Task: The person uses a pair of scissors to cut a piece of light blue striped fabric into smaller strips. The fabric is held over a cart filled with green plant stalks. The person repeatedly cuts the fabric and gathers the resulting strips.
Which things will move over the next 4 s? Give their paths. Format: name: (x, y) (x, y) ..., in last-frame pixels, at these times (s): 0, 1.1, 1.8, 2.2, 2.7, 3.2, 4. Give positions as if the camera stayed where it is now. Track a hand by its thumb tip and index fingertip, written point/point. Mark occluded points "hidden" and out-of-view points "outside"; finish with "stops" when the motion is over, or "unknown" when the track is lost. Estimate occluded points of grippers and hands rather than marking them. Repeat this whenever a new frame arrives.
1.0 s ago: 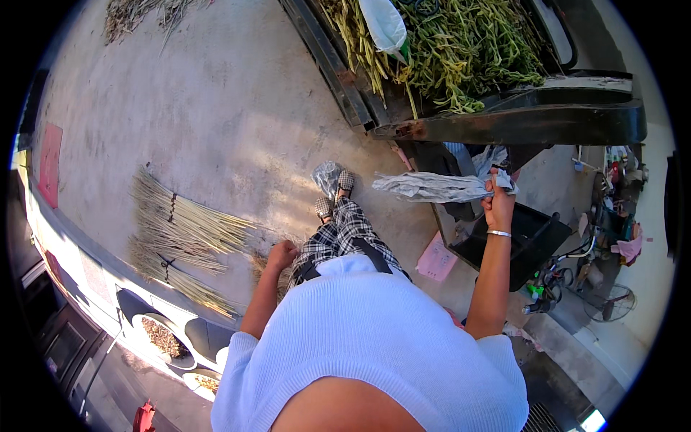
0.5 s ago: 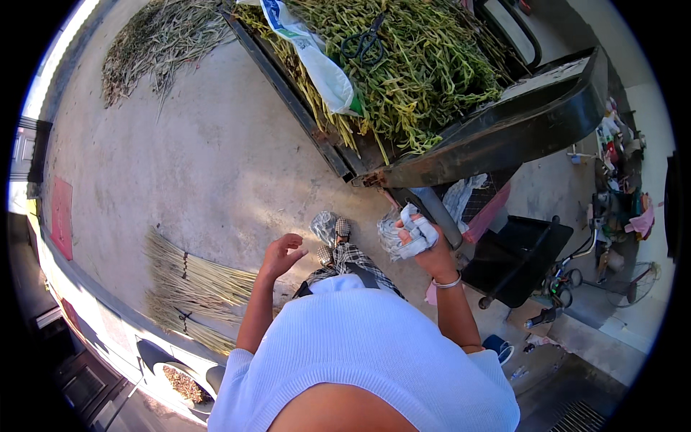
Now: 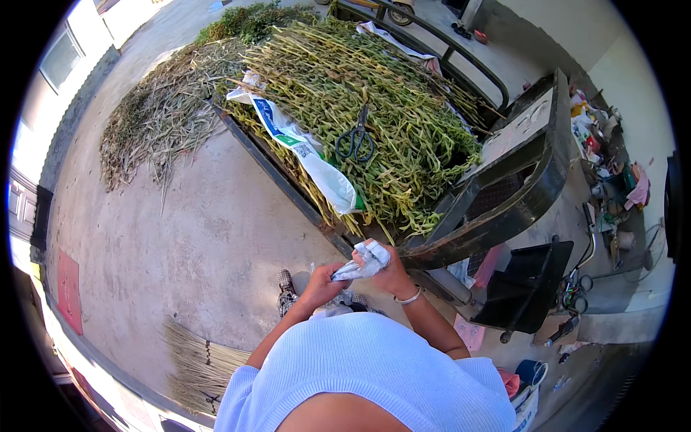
bundle of light blue fabric strips: (361, 264) (311, 223) (472, 292) (489, 260) (466, 273) (465, 260) (433, 267)
black scissors: (355, 139) (365, 282) (459, 242) stops
single light blue fabric strip: hidden hidden hidden hidden hidden (478, 294) (405, 285)
left hand: (352, 282)/(352, 275) (296, 241)/(295, 248) (415, 307)/(416, 302) (452, 269)/(453, 268) (434, 267)/(440, 245) (427, 284)/(448, 270) (379, 279)/(381, 282)
right hand: (355, 262)/(357, 253) (361, 308)/(369, 298) (455, 252)/(460, 250) (439, 291)/(439, 276) (428, 292)/(431, 291) (490, 312)/(482, 311) (410, 283)/(403, 284)

